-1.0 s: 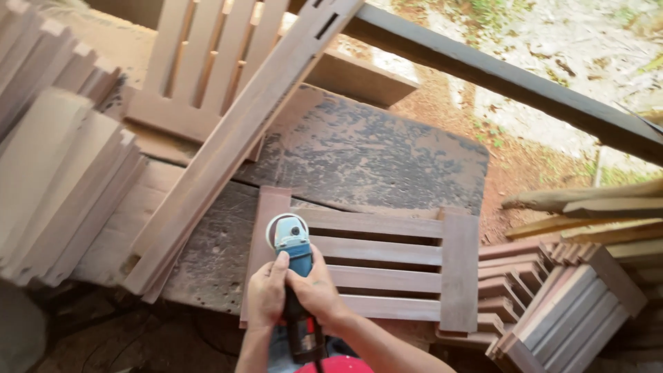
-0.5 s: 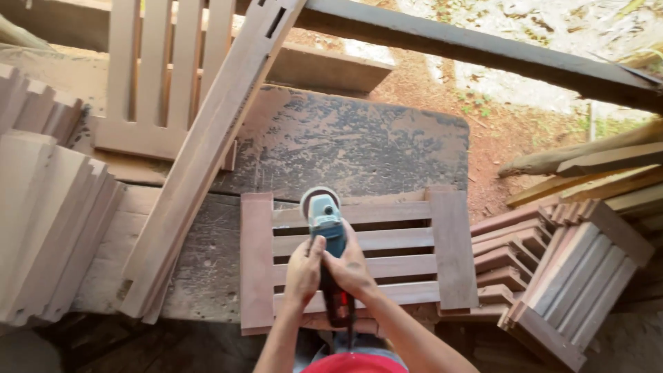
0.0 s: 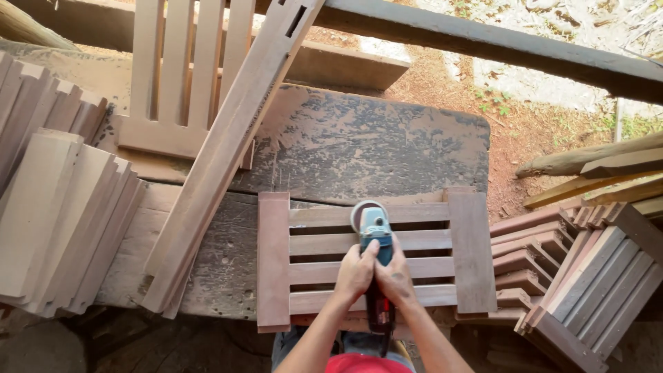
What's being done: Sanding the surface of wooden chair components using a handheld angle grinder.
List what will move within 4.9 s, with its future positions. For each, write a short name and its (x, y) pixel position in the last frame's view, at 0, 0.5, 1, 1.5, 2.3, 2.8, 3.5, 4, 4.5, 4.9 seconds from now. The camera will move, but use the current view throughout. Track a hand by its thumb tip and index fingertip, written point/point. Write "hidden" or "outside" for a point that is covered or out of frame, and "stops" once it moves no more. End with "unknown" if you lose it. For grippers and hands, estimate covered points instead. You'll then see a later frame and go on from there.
blue and black angle grinder: (376, 261) (383, 251) (340, 250) (316, 252) (323, 255) (349, 251) (408, 249) (439, 248) (474, 251) (466, 254)
left hand: (378, 243)/(374, 251) (383, 233)/(379, 246) (337, 232)/(340, 246) (313, 235)/(319, 247) (319, 237)/(321, 248) (342, 236)/(349, 245) (411, 228)/(405, 241) (447, 226)/(438, 239) (486, 231)/(469, 244) (477, 235)/(461, 248)
right hand: (365, 250)/(383, 226) (372, 241)/(387, 220) (326, 243)/(344, 216) (302, 246)/(322, 217) (312, 250)/(330, 233) (342, 247)/(357, 229) (401, 234)/(413, 222) (432, 234)/(444, 222) (467, 242)/(475, 232) (460, 245)/(465, 235)

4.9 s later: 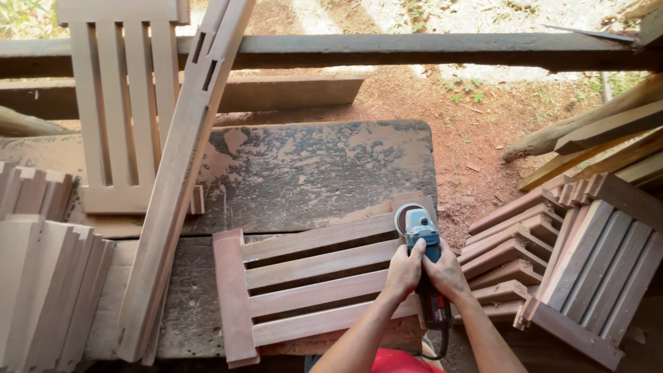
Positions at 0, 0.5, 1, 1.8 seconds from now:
blue and black angle grinder: (425, 259) (398, 259) (354, 260) (289, 266)
left hand: (426, 239)/(421, 253) (393, 240)/(394, 254) (345, 243)/(353, 255) (276, 250)/(292, 260)
right hand: (416, 251)/(425, 239) (386, 252)/(398, 235) (341, 255)/(350, 240) (265, 265)/(281, 241)

